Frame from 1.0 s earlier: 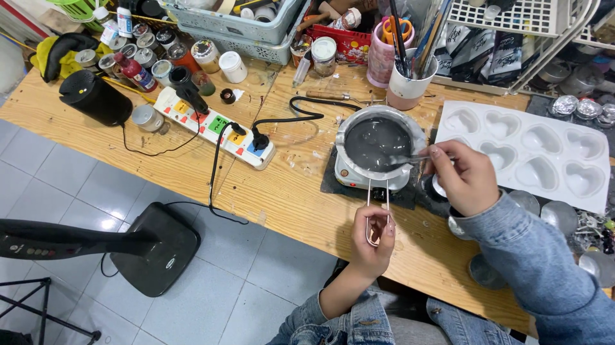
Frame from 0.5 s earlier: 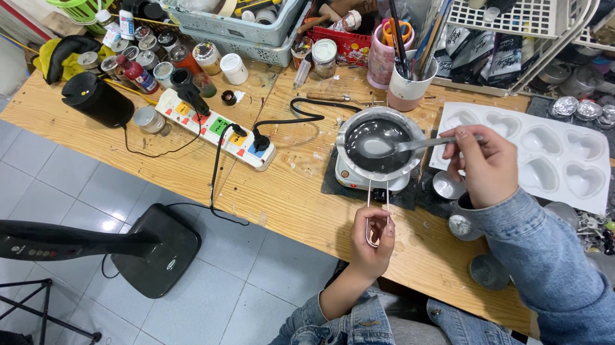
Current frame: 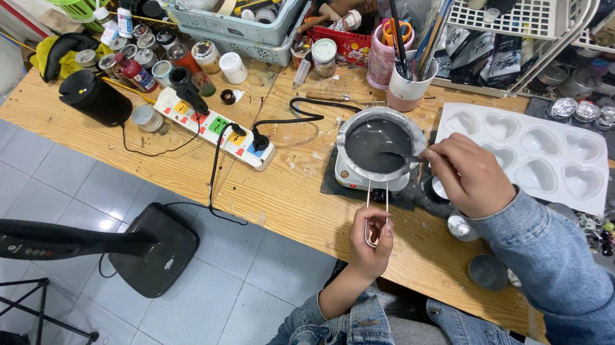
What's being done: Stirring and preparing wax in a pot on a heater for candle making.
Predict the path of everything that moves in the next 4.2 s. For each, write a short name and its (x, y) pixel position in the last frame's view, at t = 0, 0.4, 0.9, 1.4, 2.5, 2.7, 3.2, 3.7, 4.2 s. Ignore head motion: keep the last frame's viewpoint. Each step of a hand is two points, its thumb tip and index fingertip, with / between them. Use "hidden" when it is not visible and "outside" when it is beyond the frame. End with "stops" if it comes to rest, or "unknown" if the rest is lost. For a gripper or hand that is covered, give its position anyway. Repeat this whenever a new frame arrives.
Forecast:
metal spoon: (407, 158) (403, 155) (410, 133) (390, 118) (420, 143) (415, 137) (376, 115) (360, 143) (376, 113)
left hand: (391, 226)/(385, 216) (389, 225)/(384, 216) (334, 202)/(331, 190) (294, 169)/(311, 164) (321, 190)/(326, 181) (334, 202)/(335, 192) (327, 204)/(334, 191) (324, 199)/(332, 186) (303, 180)/(320, 172)
right hand: (433, 157)/(429, 155) (447, 143)/(433, 149) (443, 130)/(438, 125) (421, 115)/(398, 108) (435, 127)/(439, 125) (422, 105)/(438, 111) (369, 82)/(380, 84) (368, 127)/(360, 124) (411, 105)/(395, 100)

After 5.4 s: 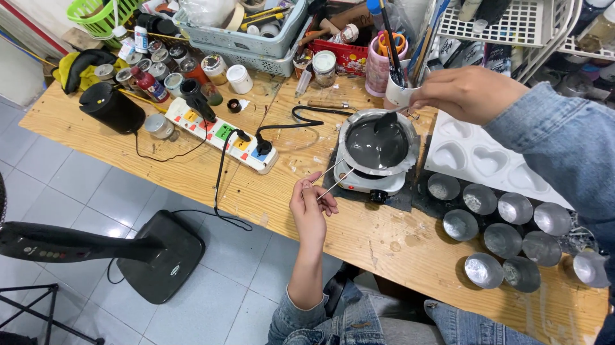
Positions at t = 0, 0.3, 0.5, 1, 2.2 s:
metal spoon: (396, 114) (409, 127) (412, 140) (392, 113) (411, 141)
left hand: (306, 181)/(321, 174) (308, 184)/(323, 177) (310, 184)/(324, 177) (325, 193)/(336, 186) (355, 191)/(379, 199)
right hand: (424, 109)/(414, 104) (435, 125)/(435, 119) (436, 137)/(436, 132) (424, 117)/(414, 110) (441, 136)/(435, 128)

